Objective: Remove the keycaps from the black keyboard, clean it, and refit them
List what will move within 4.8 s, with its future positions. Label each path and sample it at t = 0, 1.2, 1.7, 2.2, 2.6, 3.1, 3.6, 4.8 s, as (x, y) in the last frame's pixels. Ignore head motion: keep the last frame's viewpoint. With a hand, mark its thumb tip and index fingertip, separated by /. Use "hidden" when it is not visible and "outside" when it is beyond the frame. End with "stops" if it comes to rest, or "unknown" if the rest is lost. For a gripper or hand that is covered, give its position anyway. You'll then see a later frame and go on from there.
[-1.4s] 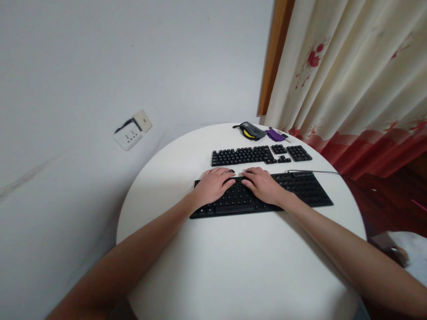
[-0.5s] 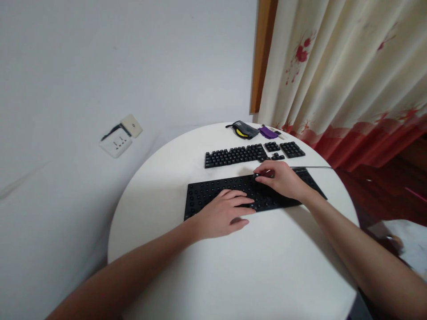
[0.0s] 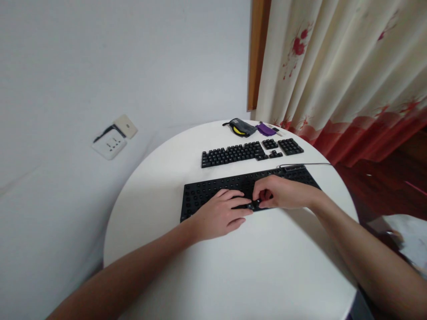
left hand: (246, 220)/(254, 214) (241, 213)/(244, 214) (244, 216)/(252, 207) stops
right hand: (260, 207)/(256, 205) (248, 207)/(257, 203) (255, 203)/(262, 201) (254, 204)/(261, 200) (254, 204)/(261, 200) (255, 203)/(261, 201) (255, 202)/(261, 200) (256, 161)/(260, 155)

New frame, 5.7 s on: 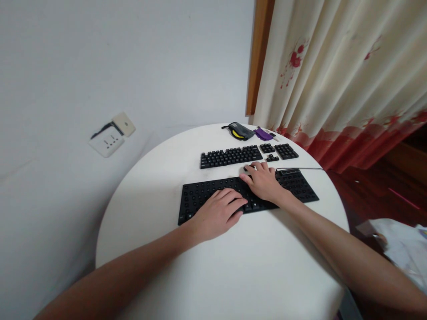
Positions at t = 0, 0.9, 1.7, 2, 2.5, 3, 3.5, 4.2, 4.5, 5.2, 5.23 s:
black keycap: (246, 169) (241, 171) (245, 173) (258, 196) (260, 204) stops
black keycap: hidden (246, 169) (248, 172) (248, 166) (255, 164) (253, 168) (269, 169) (269, 202) stops
left hand: (242, 212)/(248, 204) (227, 180)/(230, 178) (245, 176)/(247, 174) (262, 200)/(264, 195) (264, 205)/(265, 204) stops
right hand: (240, 174)/(244, 169) (255, 164)/(249, 163) (252, 172)/(246, 174) (252, 170)/(246, 172) (255, 166)/(255, 168) (254, 169)/(253, 167) (270, 172)/(270, 166) (272, 204)/(267, 203) (273, 204)/(270, 208) stops

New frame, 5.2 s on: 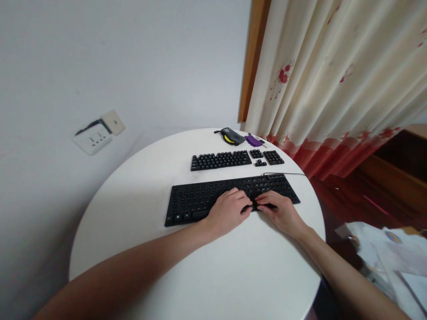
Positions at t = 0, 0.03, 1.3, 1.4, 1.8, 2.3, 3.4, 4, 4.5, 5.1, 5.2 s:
left hand: (251, 208)/(251, 207) (251, 208)/(251, 207) (250, 211)/(249, 209) (251, 211)/(249, 210) (245, 204)/(251, 201) (247, 209)/(249, 210) (247, 209)/(251, 208) (248, 210)/(250, 209) (248, 209)/(250, 208) (238, 178)/(241, 177) (241, 172)/(243, 171)
right hand: (259, 207)/(256, 207) (259, 207)/(256, 207) (260, 206)/(258, 212) (260, 205)/(258, 212) (267, 199)/(262, 202) (260, 205)/(259, 212) (262, 168)/(259, 165) (251, 169)/(253, 169) (251, 169)/(250, 166) (258, 167)/(253, 166) (256, 167)/(253, 167)

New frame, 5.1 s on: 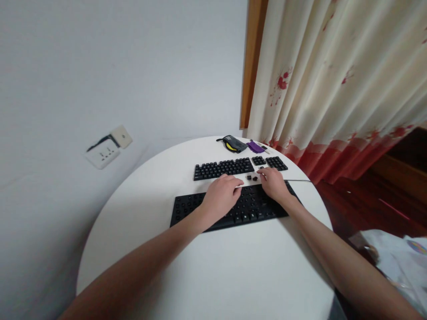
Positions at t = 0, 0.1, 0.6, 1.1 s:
left hand: (240, 188)/(244, 186) (243, 181)/(245, 179) (251, 176)/(250, 176) (252, 188)/(252, 184)

